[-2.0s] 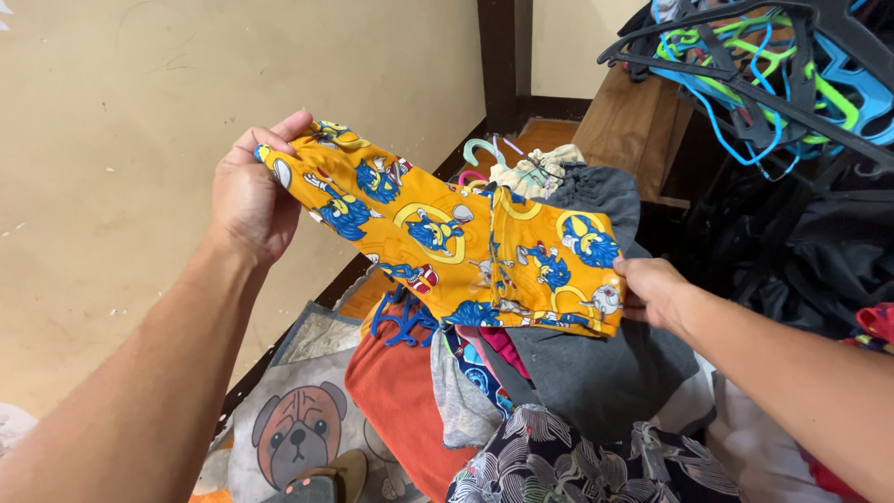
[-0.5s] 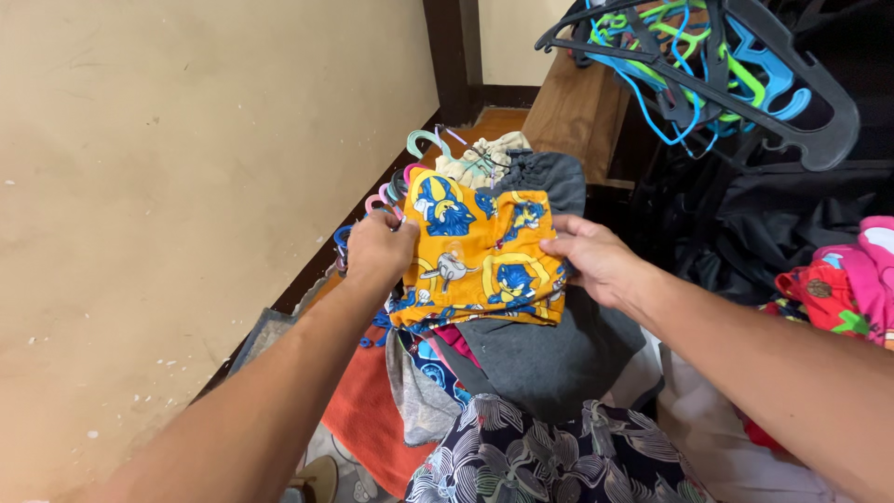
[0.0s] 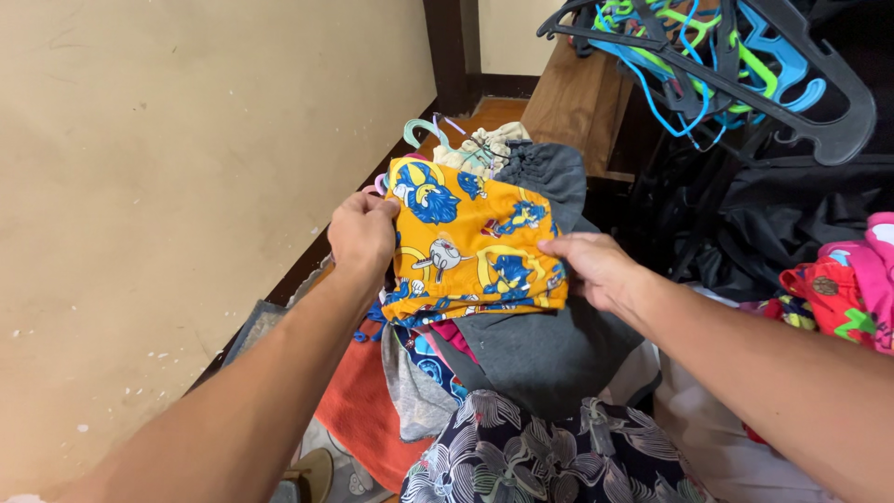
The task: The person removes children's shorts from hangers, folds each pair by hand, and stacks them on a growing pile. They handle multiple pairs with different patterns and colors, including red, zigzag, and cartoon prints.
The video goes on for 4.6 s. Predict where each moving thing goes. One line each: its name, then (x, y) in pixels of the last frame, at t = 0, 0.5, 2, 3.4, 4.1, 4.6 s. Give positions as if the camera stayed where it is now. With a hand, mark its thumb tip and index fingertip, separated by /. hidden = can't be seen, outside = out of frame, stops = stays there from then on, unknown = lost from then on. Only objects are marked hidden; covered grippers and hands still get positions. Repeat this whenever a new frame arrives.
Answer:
yellow cartoon-print shorts: (472, 245) (533, 261) (777, 327) outside stops
pink teddy-bear shirt: (866, 277) (866, 277) outside outside outside outside
left hand: (391, 202)/(387, 215) (453, 218)/(460, 203) (714, 191)/(760, 219) (822, 326)/(795, 253) (777, 444)/(833, 380) (763, 426)/(822, 383)
right hand: (543, 244)/(539, 245) (607, 218)/(603, 209) outside outside/(885, 415) (845, 398)/(860, 309) (836, 403)/(854, 315)

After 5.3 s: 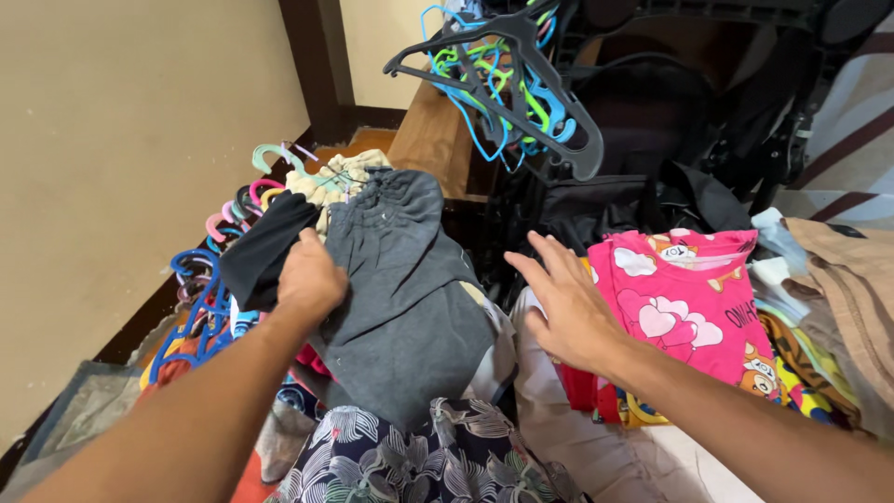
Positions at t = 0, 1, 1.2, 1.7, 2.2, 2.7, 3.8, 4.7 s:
dark gray shorts: (398, 293) (231, 296) (197, 282) (216, 330) (242, 320) (263, 295) (309, 313) (303, 281)
lilac wire hanger: (307, 154) (250, 91) (245, 89) (284, 131) (294, 115) (292, 129) (400, 128) (492, 142)
left hand: (342, 271)/(313, 241) (152, 195)/(124, 231) (124, 193)/(94, 225) (182, 230)/(158, 214) (241, 195)/(217, 184) (186, 190)/(183, 182) (272, 174)/(287, 165) (179, 121)/(180, 125)
right hand: (533, 311)/(510, 255) (453, 228)/(437, 173) (407, 183)/(422, 110) (391, 139)/(424, 140) (409, 146)/(420, 135) (514, 131)/(507, 134) (671, 39)/(610, 51) (699, 121)/(690, 141)

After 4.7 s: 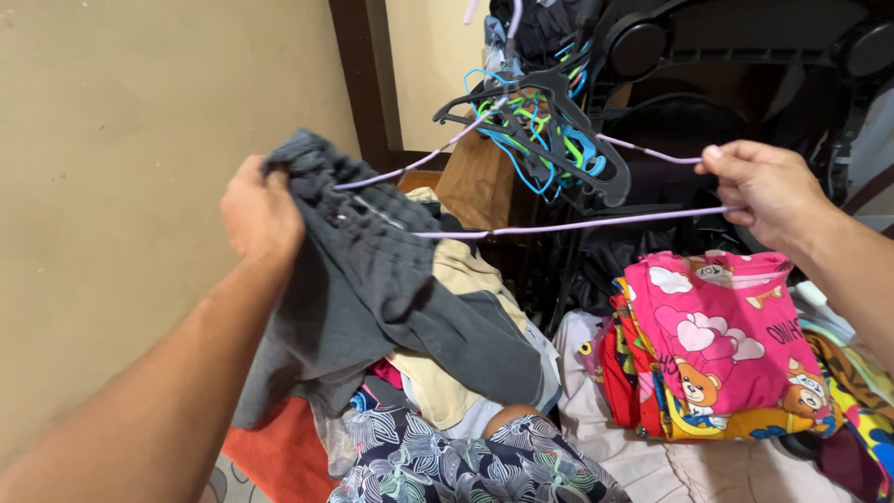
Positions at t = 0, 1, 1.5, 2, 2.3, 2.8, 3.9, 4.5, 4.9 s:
dark gray shorts: (370, 286) (378, 289) (387, 292) (395, 296) (425, 276) (455, 284) (451, 280) (475, 268) (464, 266)
lilac wire hanger: (524, 175) (594, 116) (555, 118) (533, 145) stops
left hand: (278, 165)/(277, 168) (338, 155)/(335, 156) (373, 160)/(371, 161) (388, 161)/(397, 160) (407, 141)/(421, 136) (382, 202)/(424, 179) (422, 193)/(403, 155) (429, 197)/(474, 185) (483, 80)/(484, 125)
right hand: (711, 153)/(705, 170) (713, 150)/(703, 150) (628, 143)/(620, 148) (581, 169)/(586, 136) (489, 220)/(480, 204) (532, 178)/(512, 165) (542, 183)/(557, 172) (549, 154)/(559, 116) (497, 190)/(514, 101)

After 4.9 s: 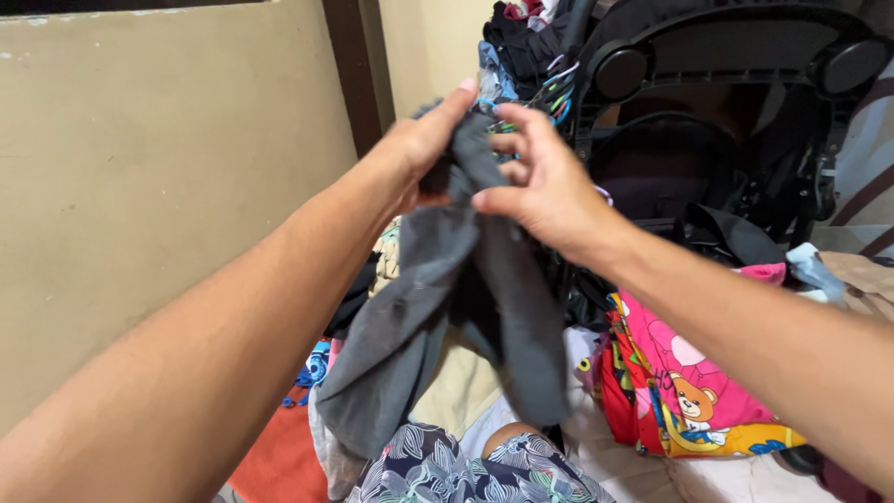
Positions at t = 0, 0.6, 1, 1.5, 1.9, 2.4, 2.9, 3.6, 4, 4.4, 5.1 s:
dark gray shorts: (454, 272) (471, 211) (478, 233) (474, 176) (409, 247) (355, 194) (376, 291) (406, 314) (400, 313) (485, 265) (689, 250)
left hand: (465, 97)/(469, 139) (442, 36)/(443, 56) (379, 67)/(376, 84) (293, 25)/(345, 52) (244, 124)/(281, 151) (182, 117)/(265, 126) (309, 172)/(302, 198) (357, 295)/(356, 276) (370, 287)/(368, 263) (488, 235)/(502, 212) (733, 129)/(708, 116)
right hand: (481, 199)/(494, 115) (480, 247)/(513, 249) (541, 203)/(543, 205) (577, 168)/(593, 126) (484, 255)/(497, 250) (484, 268)/(487, 248) (459, 309)/(447, 287) (460, 316)/(448, 292) (452, 321)/(441, 300) (503, 266)/(493, 283) (789, 235)/(700, 231)

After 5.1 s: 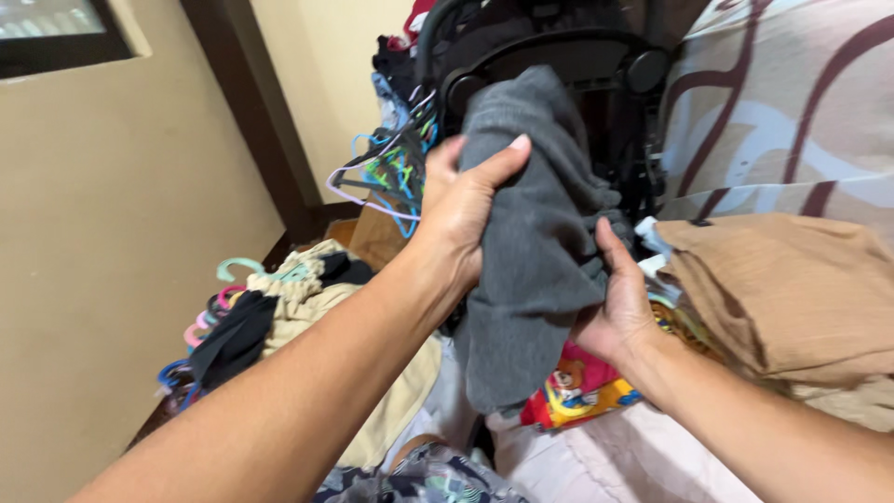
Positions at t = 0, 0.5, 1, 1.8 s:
dark gray shorts: (531, 245) (563, 273) (528, 308) (472, 279)
left hand: (526, 143)/(517, 132) (525, 181)/(551, 190) (485, 179)/(518, 213) (469, 192)/(432, 192)
right hand: (603, 220)/(548, 225) (625, 241)/(603, 231) (530, 226)/(521, 203) (472, 178)/(464, 184)

